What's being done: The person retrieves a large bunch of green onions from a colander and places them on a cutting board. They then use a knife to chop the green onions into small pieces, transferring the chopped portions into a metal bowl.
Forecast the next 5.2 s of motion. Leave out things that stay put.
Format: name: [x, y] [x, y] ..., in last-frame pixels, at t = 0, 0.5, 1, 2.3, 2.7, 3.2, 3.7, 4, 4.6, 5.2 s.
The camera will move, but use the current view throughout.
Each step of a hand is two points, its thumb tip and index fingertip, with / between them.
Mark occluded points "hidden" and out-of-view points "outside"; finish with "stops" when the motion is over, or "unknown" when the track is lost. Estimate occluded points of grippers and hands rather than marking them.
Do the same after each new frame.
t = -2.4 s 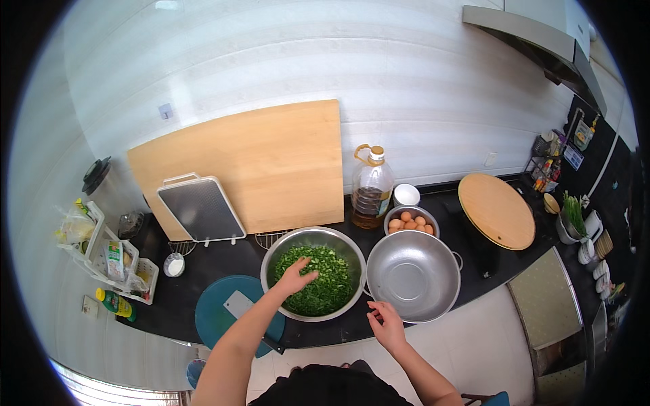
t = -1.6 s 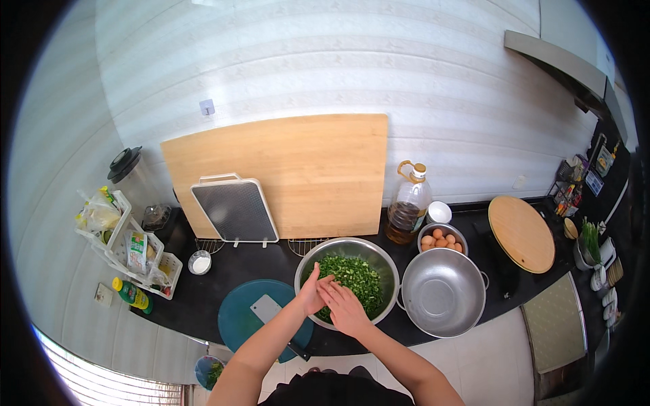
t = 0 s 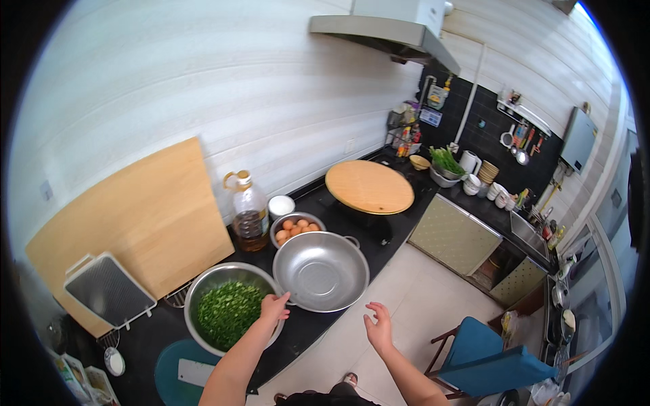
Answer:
empty metal colander: [321, 271] [322, 266] [403, 239] [486, 206] [485, 196] [485, 185] [466, 163] [446, 162] [436, 174] [446, 168]
metal colander of green onions: [446, 165] [446, 165] [446, 165] [446, 165] [446, 165] [446, 166] [436, 141] [429, 145] [437, 159] [448, 171]
left hand: [287, 292]/[281, 297] [276, 289]/[273, 288] [352, 255]/[349, 255] [450, 184]/[444, 193] [439, 179]/[433, 184] [439, 176]/[439, 178] [429, 154]/[428, 154] [424, 161]/[423, 162] [435, 179]/[436, 180] [450, 194]/[448, 195]
right hand: [365, 315]/[367, 305] [404, 300]/[404, 292] [442, 283]/[437, 280] [496, 229]/[494, 230] [498, 216]/[497, 217] [497, 202]/[496, 204] [480, 176]/[478, 177] [462, 174]/[460, 176] [453, 180]/[451, 186] [455, 171]/[449, 173]

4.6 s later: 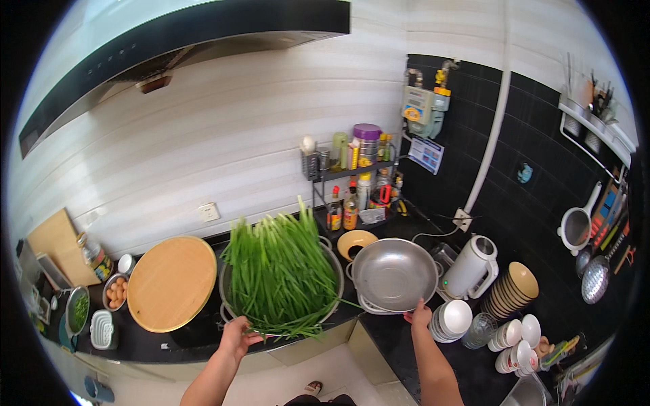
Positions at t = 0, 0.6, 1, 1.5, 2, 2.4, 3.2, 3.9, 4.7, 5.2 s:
metal colander of green onions: [281, 281] [242, 327] [146, 365] [110, 363] [104, 330] [106, 326] [99, 325] stops
bunch of green onions: hidden hidden hidden hidden hidden hidden [102, 320] [101, 319] [82, 311] [80, 310]
left hand: [247, 320]/[249, 323] [218, 366]/[221, 363] [144, 399]/[147, 396] [112, 394]/[115, 393] [98, 354]/[102, 354] [92, 338]/[99, 343] [98, 303]/[95, 302] [101, 304]/[98, 299] [83, 304]/[83, 295] [70, 299]/[81, 289]
right hand: [421, 297]/[416, 304] [351, 315]/[346, 309] [202, 354]/[200, 338] [145, 353]/[142, 343] [132, 328]/[131, 319] [133, 326]/[133, 317] [107, 333]/[110, 327] [106, 323]/[111, 315] [80, 316]/[87, 295] [80, 310]/[85, 298]

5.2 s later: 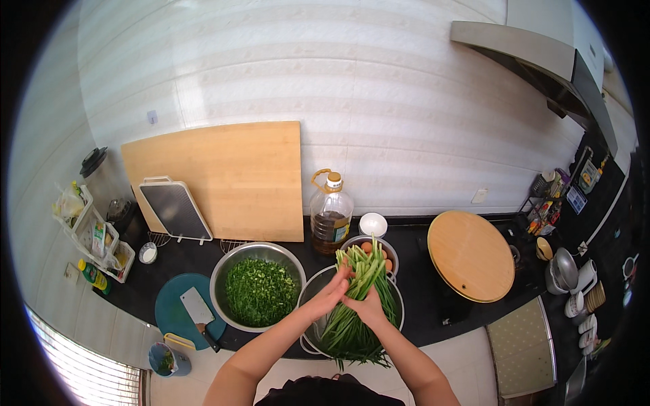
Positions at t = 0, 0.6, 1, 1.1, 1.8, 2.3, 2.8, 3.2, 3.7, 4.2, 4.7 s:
bunch of green onions: [352, 297] [383, 267] [377, 284] [377, 285] [343, 298] [345, 302] [345, 297] [354, 298] [373, 282] [342, 274] [173, 314]
left hand: [347, 282]/[343, 260] [331, 321]/[330, 303] [307, 317]/[306, 303] [312, 311]/[307, 289] [356, 298]/[344, 268] [356, 314]/[354, 283] [355, 308]/[354, 282] [364, 317]/[363, 289] [382, 305]/[353, 245] [353, 281]/[338, 257] [185, 323]/[181, 294]
right hand: [341, 297]/[353, 275] [384, 250]/[408, 221] [375, 263]/[391, 241] [374, 267]/[388, 246] [333, 300]/[351, 264] [347, 272]/[345, 249] [351, 281]/[350, 265] [345, 281]/[350, 259] [369, 245]/[380, 226] [337, 247]/[363, 214] [187, 283]/[208, 259]

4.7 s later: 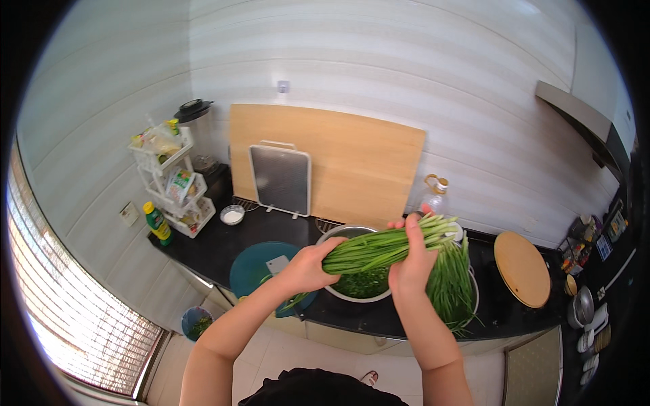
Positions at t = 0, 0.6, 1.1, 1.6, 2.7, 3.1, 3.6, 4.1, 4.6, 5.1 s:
bunch of green onions: [366, 253] [254, 291] [257, 283] [256, 276] [272, 287] [272, 287] [279, 292] [277, 284] [276, 284] [268, 274]
cleaver with black handle: [278, 267] [278, 267] [278, 267] [290, 283] [266, 266] [268, 273] [262, 268] [266, 253] [269, 275] [264, 259]
left hand: [340, 273]/[347, 243] [242, 304]/[244, 298] [251, 293]/[249, 294] [246, 285]/[245, 287] [264, 298]/[261, 300] [268, 300]/[260, 303] [271, 310]/[262, 312] [266, 301]/[260, 305] [266, 300]/[261, 303] [252, 285]/[248, 286]
right hand: [410, 220]/[422, 206] [287, 271]/[291, 272] [291, 274]/[301, 277] [295, 313]/[305, 302] [277, 292]/[281, 298] [279, 303]/[281, 306] [272, 297]/[274, 299] [272, 280]/[276, 283] [276, 303]/[279, 309] [270, 286]/[274, 290]

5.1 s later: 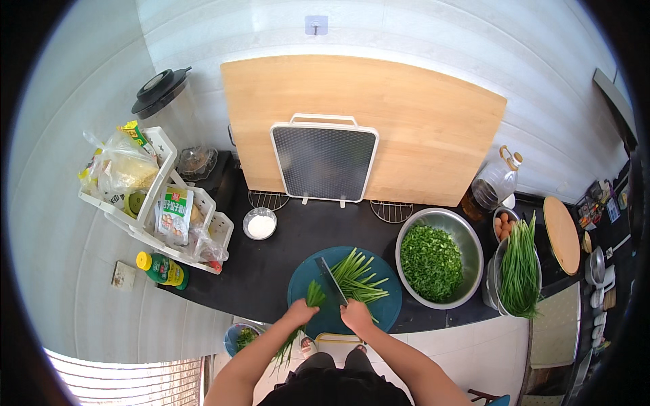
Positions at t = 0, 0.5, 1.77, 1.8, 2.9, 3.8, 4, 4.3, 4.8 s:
bunch of green onions: [330, 287] [342, 285] [342, 289] [342, 288] [330, 299] [326, 295] [328, 299] stops
cleaver with black handle: [331, 281] [392, 304] [398, 309] [397, 308] [373, 301] [377, 291] [375, 288] [370, 292] [377, 283]
left hand: [318, 308]/[309, 307] [359, 274]/[350, 264] [360, 308]/[362, 300] [361, 308]/[363, 297] [352, 311]/[349, 278] [350, 305]/[351, 278] [352, 306]/[347, 279] stops
right hand: [342, 306]/[347, 307] [395, 330]/[400, 336] [402, 332]/[407, 338] [402, 332]/[407, 338] [379, 325]/[382, 329] [383, 312]/[389, 314] [384, 308]/[388, 310] [382, 313]/[385, 316] [386, 306]/[389, 310]

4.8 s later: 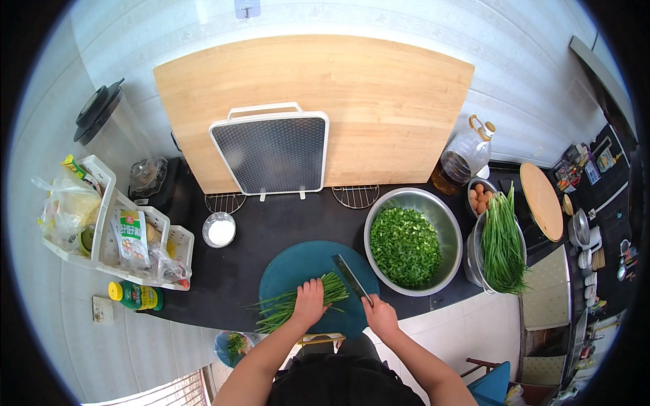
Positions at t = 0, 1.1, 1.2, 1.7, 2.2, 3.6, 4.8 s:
cleaver with black handle: [350, 276] [332, 265] [338, 266] [340, 280] [320, 269] [312, 269] [317, 273]
right hand: [364, 300]/[368, 302] [345, 286]/[352, 291] [351, 288]/[359, 294] [354, 301]/[360, 305] [341, 290]/[344, 290] [329, 285]/[338, 291] [334, 291]/[343, 298]

